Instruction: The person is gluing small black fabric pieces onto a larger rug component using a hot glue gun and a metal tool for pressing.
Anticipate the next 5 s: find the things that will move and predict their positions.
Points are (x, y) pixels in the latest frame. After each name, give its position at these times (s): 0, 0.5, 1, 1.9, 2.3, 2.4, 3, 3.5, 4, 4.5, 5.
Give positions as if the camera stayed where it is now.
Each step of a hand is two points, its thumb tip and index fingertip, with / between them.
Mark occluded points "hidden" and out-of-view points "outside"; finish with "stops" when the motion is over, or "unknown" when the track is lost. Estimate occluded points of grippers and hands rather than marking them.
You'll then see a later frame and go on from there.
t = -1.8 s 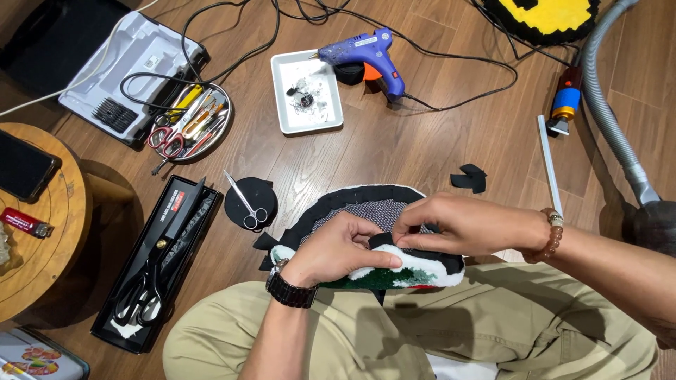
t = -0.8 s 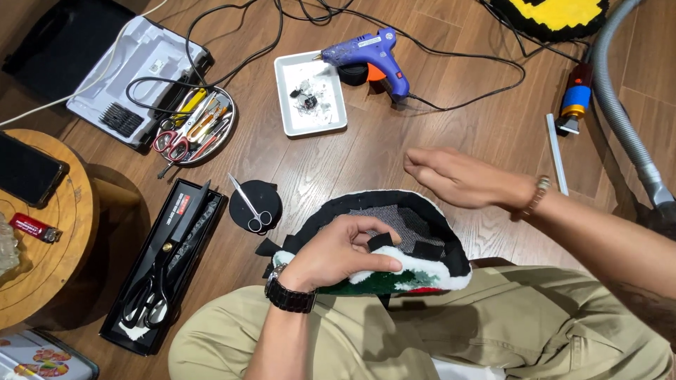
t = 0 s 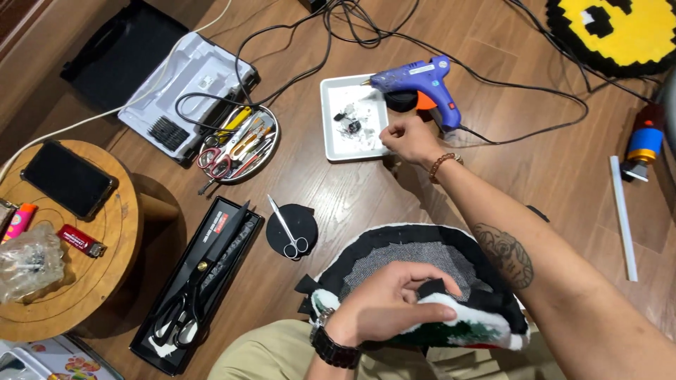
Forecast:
green, white and red tufted rug with black-edged mesh backing: (417, 286) (413, 287) (420, 281) (426, 274) (425, 272) (424, 271) (420, 282) (423, 298) (427, 300) stops
left hand: (446, 318)/(455, 301) (446, 318)/(455, 303) (443, 303)/(448, 292) (448, 311)/(446, 291) (450, 326)/(440, 280) (448, 322)/(433, 289) (450, 320)/(437, 295) (465, 329)/(447, 307) (464, 332)/(460, 300) (461, 334)/(451, 309) (465, 340)/(448, 307)
right hand: (384, 139)/(386, 145) (390, 133)/(380, 135) (395, 162)/(382, 154) (465, 315)/(460, 287) (470, 313)/(465, 293) (468, 315)/(460, 291) (470, 314)/(463, 294) (476, 317)/(465, 298) (479, 326)/(465, 300) (480, 328)/(464, 303) (482, 337)/(472, 288)

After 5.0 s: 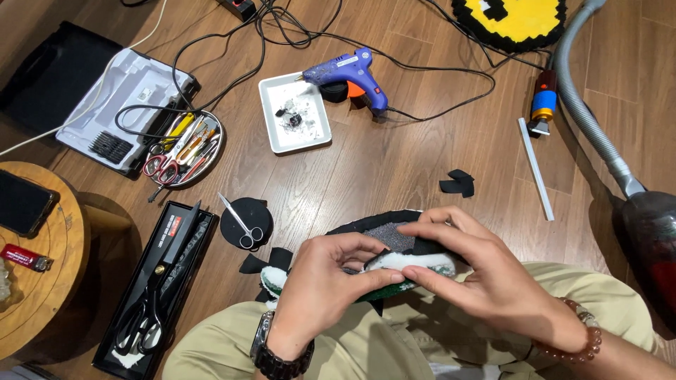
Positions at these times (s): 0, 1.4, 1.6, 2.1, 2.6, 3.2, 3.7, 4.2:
green, white and red tufted rug with black-edged mesh backing: (367, 254) (383, 297) (387, 301) (389, 309) (429, 335) (445, 369) (442, 368) (431, 352)
left hand: (398, 280)/(385, 258) (407, 295)/(390, 283) (406, 292)/(387, 282) (427, 293)/(404, 278) (433, 356)/(441, 346) outside/(471, 377) outside/(500, 361) outside/(482, 362)
right hand: (413, 275)/(400, 235) (422, 291)/(419, 288) (429, 309)/(425, 292) (439, 298)/(437, 293) (483, 363)/(480, 332) outside/(497, 353) outside/(491, 348) (510, 342)/(488, 298)

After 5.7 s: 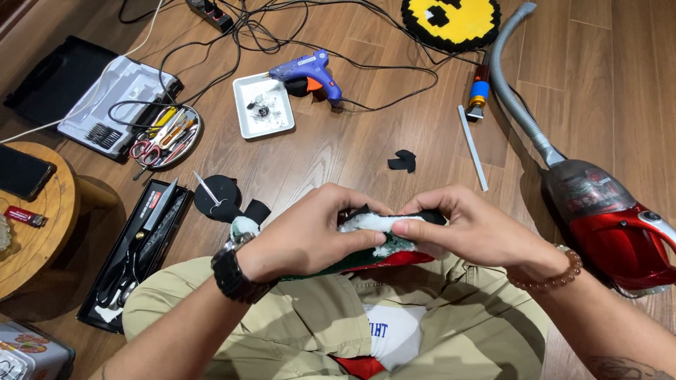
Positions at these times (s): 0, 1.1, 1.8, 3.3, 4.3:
left hand: (374, 241)/(386, 224) (371, 232)/(378, 218) (370, 237)/(377, 223) (369, 240)/(374, 228) (367, 231)/(361, 220)
right hand: (401, 230)/(398, 241) (404, 229)/(396, 205) (401, 230)/(398, 232) (393, 227)/(383, 232) (398, 227)/(399, 198)

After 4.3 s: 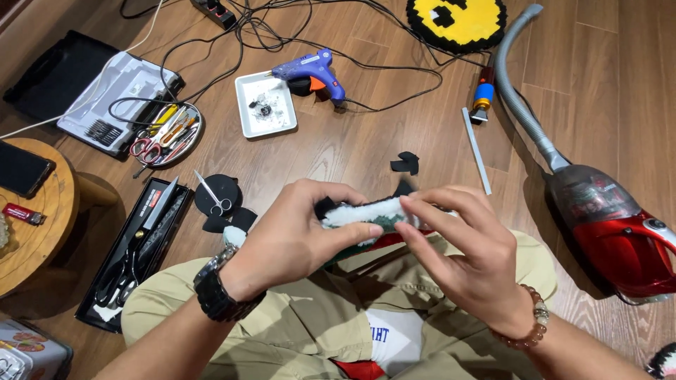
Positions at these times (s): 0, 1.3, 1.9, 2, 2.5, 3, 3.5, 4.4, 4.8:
green, white and red tufted rug with black-edged mesh backing: (349, 232) (356, 231) (350, 231) (350, 238) (353, 243) (355, 246) (354, 252) (356, 247) (362, 241)
left hand: (370, 233)/(364, 221) (379, 242)/(376, 223) (347, 275)/(362, 273) (346, 277)/(362, 276) (347, 274)/(362, 268) (357, 277)/(364, 262) (371, 269)/(369, 252) (356, 221)/(351, 235) (381, 214)/(375, 227)
right hand: (402, 228)/(404, 200) (402, 259)/(390, 226) (398, 330)/(393, 234) (396, 327)/(400, 247) (389, 306)/(381, 276) (388, 281)/(382, 259) (389, 274)/(385, 252) (411, 245)/(408, 248) (417, 255)/(419, 210)

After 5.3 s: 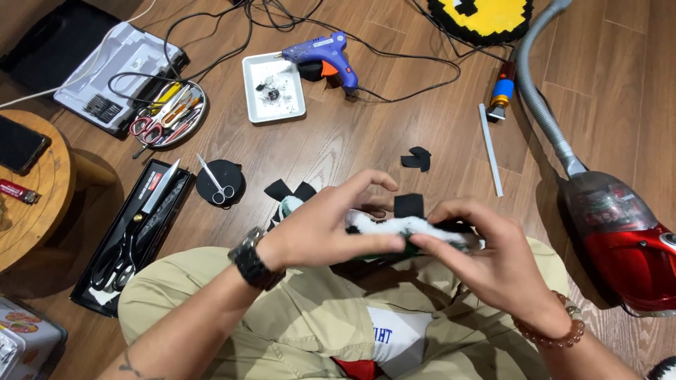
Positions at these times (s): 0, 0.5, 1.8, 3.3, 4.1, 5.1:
green, white and red tufted rug with black-edged mesh backing: (378, 234) (372, 242) (360, 246) (356, 258) (357, 264) (360, 248)
left hand: (395, 248)/(393, 190) (403, 257)/(398, 194) (397, 258)/(398, 235) (397, 268)/(395, 249) (398, 276)/(397, 259) (385, 250)/(378, 238)
right hand: (422, 246)/(431, 223) (432, 248)/(409, 221) (415, 254)/(391, 243) (411, 290)/(389, 244) (415, 286)/(408, 259) (407, 252)/(398, 236)

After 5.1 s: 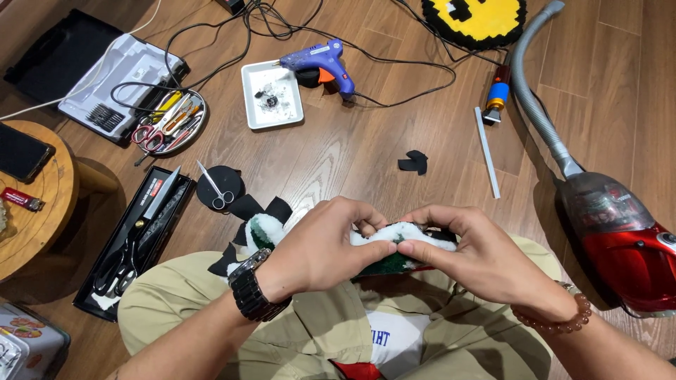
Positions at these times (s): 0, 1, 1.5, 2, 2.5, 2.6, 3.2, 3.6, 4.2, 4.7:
green, white and red tufted rug with black-edged mesh backing: (361, 246) (360, 234) (360, 232) (364, 241) (362, 254) (362, 256) (359, 270) (358, 273) stops
left hand: (386, 248)/(379, 237) (374, 220)/(373, 221) (378, 241)/(374, 222) (397, 261)/(402, 226) (399, 272)/(400, 246) (402, 275)/(397, 250) (403, 288)/(399, 260) (401, 293)/(400, 265) stops
right hand: (407, 250)/(398, 234) (415, 195)/(391, 204) (408, 231)/(388, 202) (412, 251)/(411, 203) (417, 264)/(413, 247) (417, 263)/(411, 255) (421, 276)/(419, 271) (420, 279)/(414, 273) stops

